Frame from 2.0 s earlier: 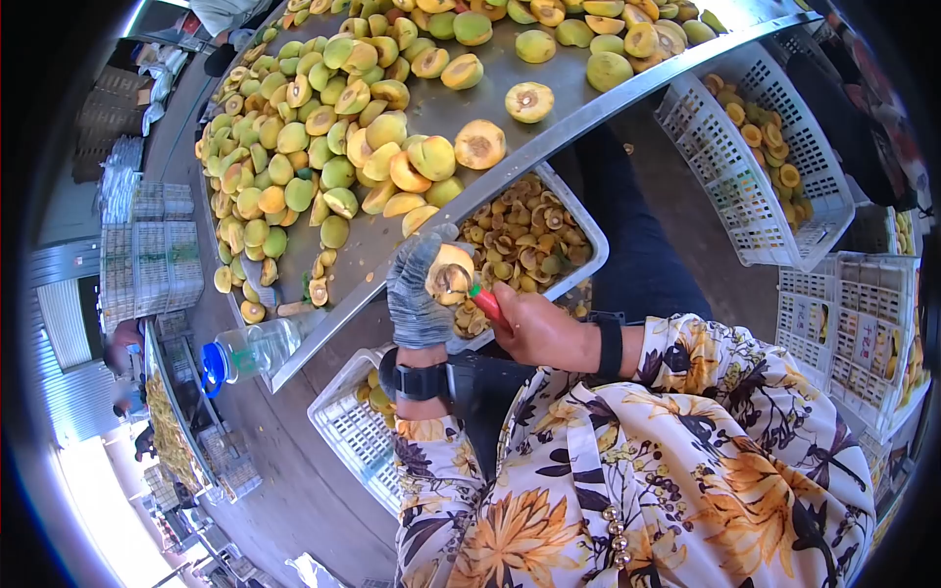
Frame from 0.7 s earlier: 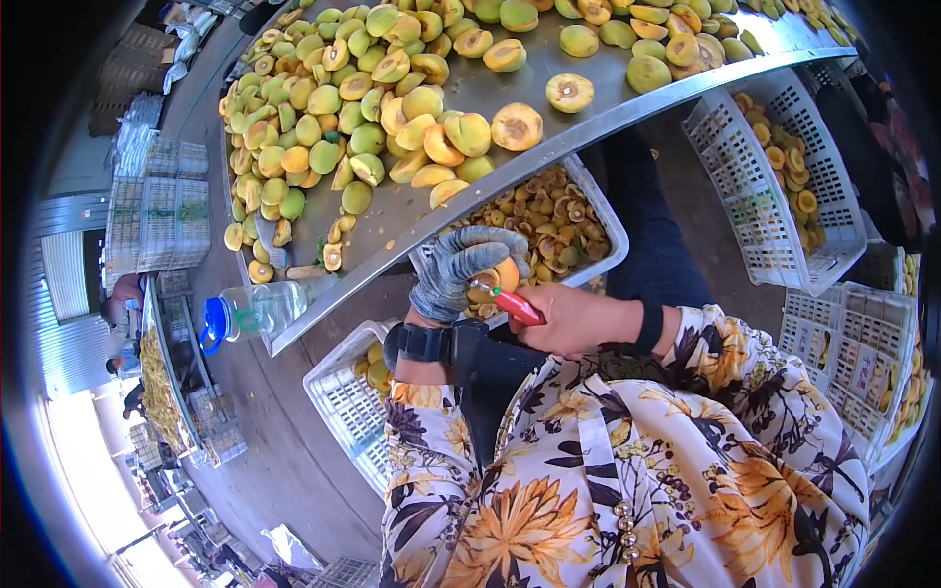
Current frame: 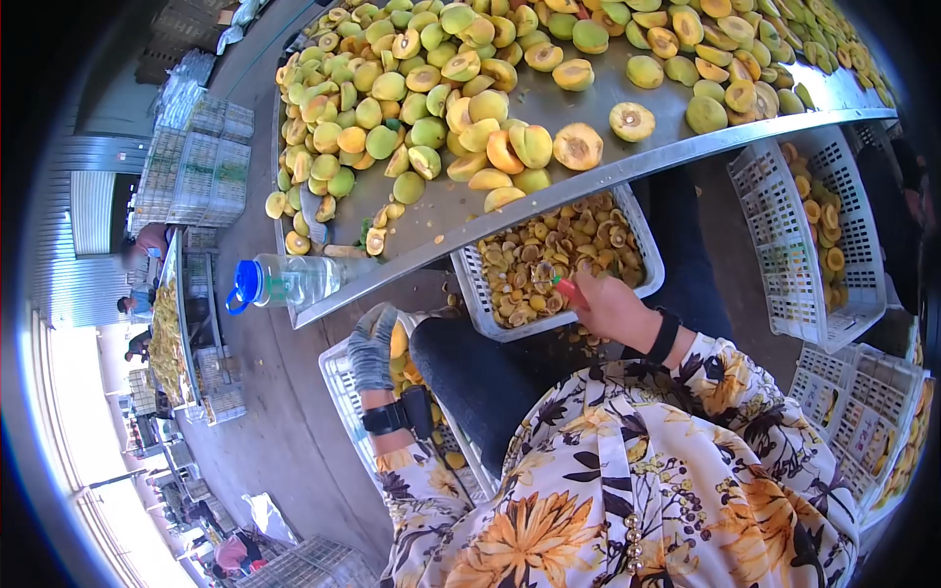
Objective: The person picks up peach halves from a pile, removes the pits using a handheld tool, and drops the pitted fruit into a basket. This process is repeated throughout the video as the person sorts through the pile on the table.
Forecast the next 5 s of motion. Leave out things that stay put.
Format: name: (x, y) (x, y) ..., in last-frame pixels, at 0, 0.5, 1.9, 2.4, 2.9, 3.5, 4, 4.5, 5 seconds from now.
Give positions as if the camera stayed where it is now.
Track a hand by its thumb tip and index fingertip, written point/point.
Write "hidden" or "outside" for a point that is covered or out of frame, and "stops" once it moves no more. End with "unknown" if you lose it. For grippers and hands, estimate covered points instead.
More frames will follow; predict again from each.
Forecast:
red-handled pitting tool: (568, 291) (605, 284) (563, 297) (558, 312) (554, 313) (545, 314) (568, 265) (556, 304) (571, 276)
green peach half: (425, 162) (428, 131) (537, 264) (540, 281) (540, 281) (531, 277) (495, 279) hidden hidden
green peach half: (409, 187) (409, 187) (409, 187) (409, 187) (409, 187) (409, 187) (409, 187) (409, 187) (431, 208)
left hand: (397, 313)/(380, 300) (442, 172)/(434, 134) (510, 253)/(505, 230) (528, 234)/(548, 239) (521, 248)/(529, 247) (521, 244)/(525, 245) (463, 247)/(487, 250) (392, 235)/(375, 220) (413, 195)/(428, 194)
right hand: (576, 307)/(579, 290) (605, 300)/(613, 288) (559, 321)/(572, 300) (564, 335)/(565, 314) (555, 339)/(555, 319) (548, 357)/(538, 347) (559, 314)/(545, 305) (564, 327)/(568, 302) (570, 299)/(572, 272)

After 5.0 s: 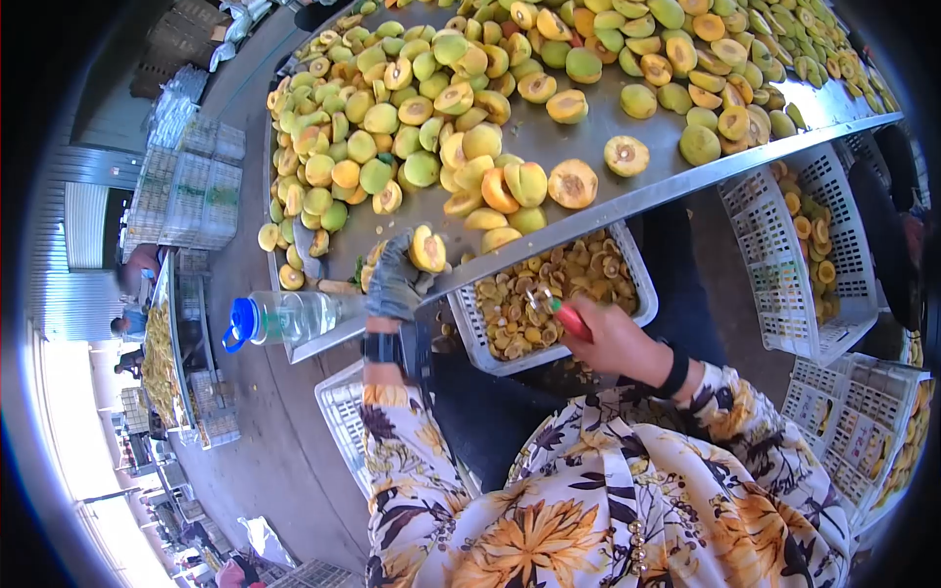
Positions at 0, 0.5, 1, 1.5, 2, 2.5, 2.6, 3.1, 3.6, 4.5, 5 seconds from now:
red-handled pitting tool: (568, 318) (549, 273) (547, 322) (551, 342) (546, 345) (543, 352) (541, 355) (573, 284) (539, 319) (540, 366) (518, 331)
green peach half: (426, 248) (517, 298) (513, 291) (532, 311) (529, 316) (525, 319) (525, 319) (493, 323) (504, 324) (493, 316) (497, 333)
left hand: (409, 236)/(424, 233) (484, 277)/(525, 260) (471, 271)/(501, 262) (521, 260)/(548, 282) (515, 280)/(522, 279) (519, 279)/(530, 289) (513, 277)/(521, 285) (444, 290)/(483, 282) (451, 293)/(497, 284) (437, 297)/(495, 286) (457, 308)/(480, 290)
right hand: (567, 341)/(568, 314) (522, 301)/(523, 290) (539, 347)/(551, 323) (554, 361)/(558, 344) (549, 366)/(551, 352) (545, 394)/(532, 385) (543, 392)/(531, 383) (559, 321)/(549, 316) (532, 344)/(536, 314) (546, 399)/(532, 394) (516, 350)/(514, 324)

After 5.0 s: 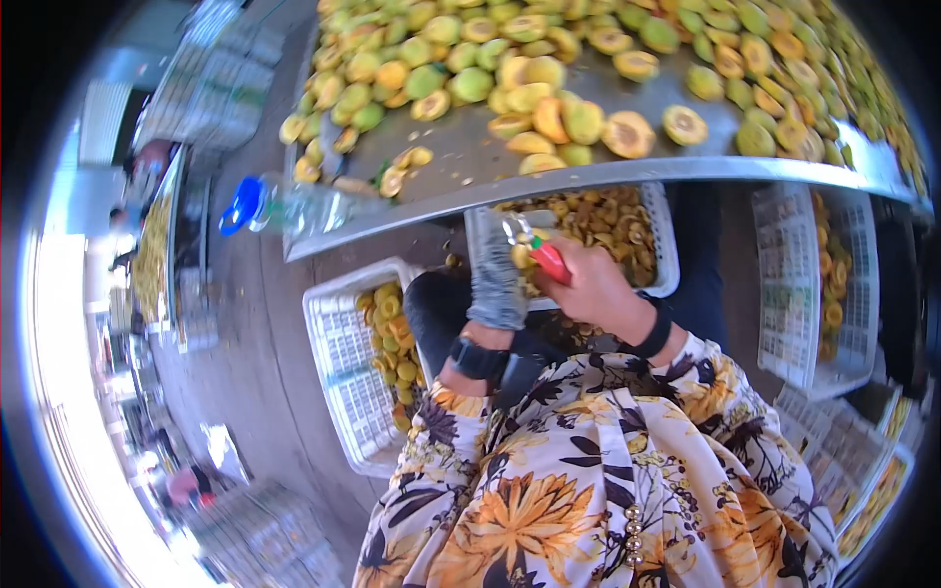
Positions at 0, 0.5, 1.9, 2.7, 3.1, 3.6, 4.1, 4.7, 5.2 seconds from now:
red-handled pitting tool: (547, 257) (597, 265) (579, 240) (563, 280) (558, 286) (588, 282) (605, 270) (603, 192) (586, 252)
yellow peach half: (531, 144) (531, 144) (522, 203) (555, 236) (549, 240) (451, 261) hidden hidden hidden
yellow peach half: (541, 165) (541, 165) (541, 165) (541, 165) (541, 165) (541, 165) (550, 160) (559, 200) (573, 206)
left hand: (487, 220)/(513, 210) (397, 295)/(393, 291) (484, 182)/(508, 166) (539, 182)/(564, 208) (533, 185)/(558, 216) (431, 231)/(441, 225) (542, 160)/(546, 144) (520, 155)/(563, 168) (562, 190)/(563, 166)
right hand: (541, 276)/(545, 249) (608, 280)/(606, 266) (557, 264)/(576, 242) (566, 311)/(569, 286) (552, 325)/(545, 311) (592, 310)/(597, 288) (600, 287)/(606, 257) (570, 217)/(574, 187) (571, 272)/(590, 252)

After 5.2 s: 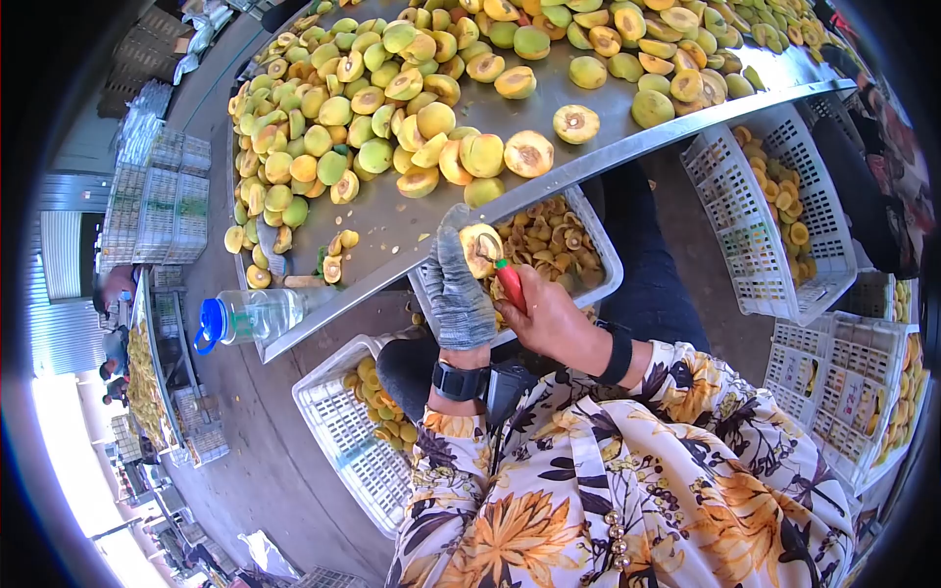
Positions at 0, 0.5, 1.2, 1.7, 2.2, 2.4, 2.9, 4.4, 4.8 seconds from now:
red-handled pitting tool: (510, 284) (506, 315) (523, 329) (547, 280) (495, 231) (486, 247) (515, 287) (526, 305) (532, 299)
yellow peach half: (479, 248) (486, 280) (410, 322) hidden hidden hidden hidden hidden hidden
yellow peach half: (418, 181) (418, 181) (418, 181) (420, 179) (457, 243) (461, 270) (485, 249) (414, 331) hidden
left hand: (462, 239)/(460, 214) (471, 244)/(493, 255) (396, 298)/(404, 292) (410, 179)/(399, 175) (447, 248)/(443, 239) (448, 260)/(456, 245) (468, 249)/(466, 231) (421, 328)/(402, 300) (413, 218)/(390, 206)
right hand: (502, 306)/(514, 283) (513, 340)/(511, 317) (536, 355)/(532, 339) (545, 301)/(545, 274) (471, 259)/(476, 234) (472, 272)/(480, 248) (509, 312)/(520, 292) (537, 328)/(533, 317) (546, 314)/(547, 302)

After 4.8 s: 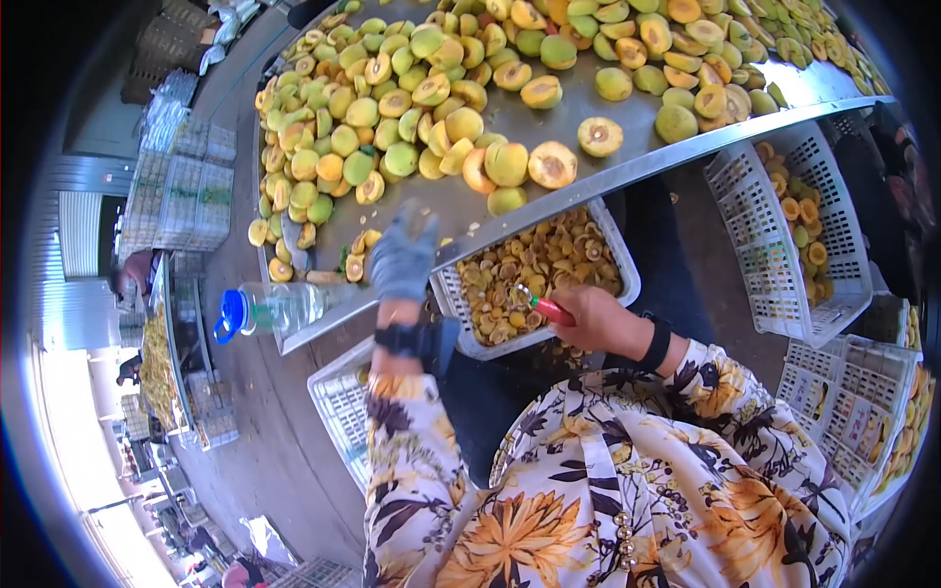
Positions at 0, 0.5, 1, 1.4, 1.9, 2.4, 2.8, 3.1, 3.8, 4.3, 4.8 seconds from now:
red-handled pitting tool: (548, 309) (557, 242) (512, 286) (533, 305) (522, 295) (513, 315) (522, 274) (534, 246) (504, 297) (527, 308) (534, 321)
orange peach half: (478, 171) (475, 210) (470, 265) (511, 267) (502, 262) (493, 291) (503, 303) (492, 263) (505, 314) (485, 291) (500, 300)
left hand: (436, 224)/(415, 211) (469, 205)/(452, 189) (430, 259)/(448, 241) (489, 262)/(485, 245) (468, 256)/(472, 240) (476, 263)/(490, 261) (455, 243)/(504, 249) (445, 265)/(467, 240) (450, 265)/(481, 264) (427, 256)/(470, 255) (463, 238)/(512, 270)
right hand: (561, 324)/(563, 313) (538, 268)/(553, 220) (505, 309)/(513, 272) (529, 328)/(535, 307) (523, 319)/(528, 298) (526, 331)/(520, 311) (505, 305)/(521, 265) (501, 260)/(511, 265) (507, 318)/(507, 295) (524, 324)/(537, 312) (540, 336)/(539, 323)

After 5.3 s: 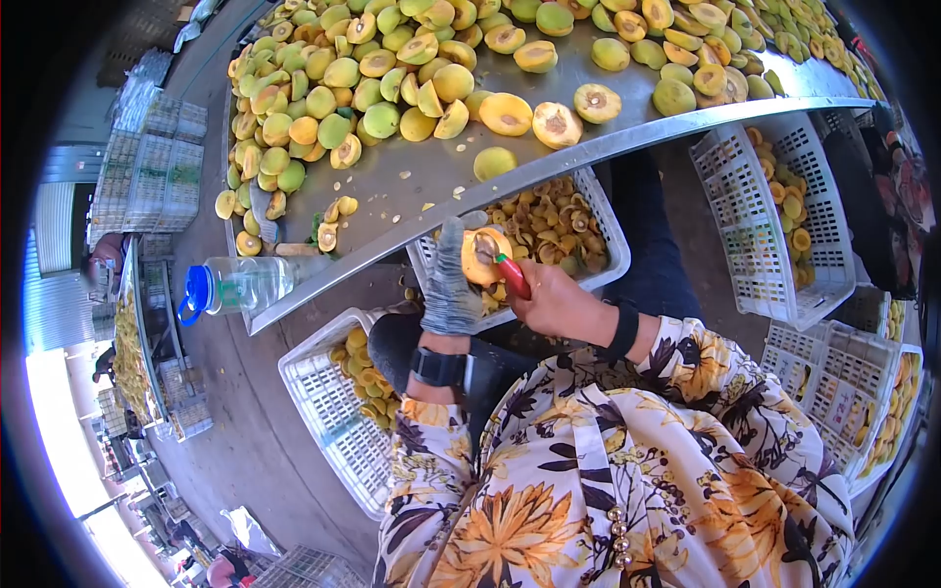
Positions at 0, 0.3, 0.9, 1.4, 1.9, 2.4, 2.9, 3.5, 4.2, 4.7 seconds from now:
red-handled pitting tool: (513, 273) (515, 284) (505, 285) (504, 300) (497, 301) (495, 309) (489, 311) (506, 293) (598, 271) (570, 187)
orange peach half: (484, 254) (494, 252) (478, 260) (483, 277) (479, 267) (477, 278) (467, 277) (428, 288) hidden hidden
large yellow peach half: (506, 113) (506, 113) (506, 113) (506, 113) (506, 113) (506, 113) (506, 113) (506, 113) (516, 118) (519, 197)
left hand: (447, 224)/(474, 219) (459, 216)/(472, 210) (443, 230)/(466, 223) (476, 234)/(490, 238) (461, 230)/(475, 230) (461, 233)/(480, 240) (444, 233)/(472, 237) (382, 268)/(406, 251) (506, 122)/(514, 82) (517, 192)/(500, 181)
right hand: (514, 299)/(516, 287) (521, 305)/(519, 290) (512, 308)/(509, 298) (519, 322)/(511, 306) (505, 317)/(500, 313) (500, 339)/(498, 336) (494, 345)/(482, 341) (509, 335)/(497, 329) (588, 291)/(593, 256) (539, 211)/(551, 177)

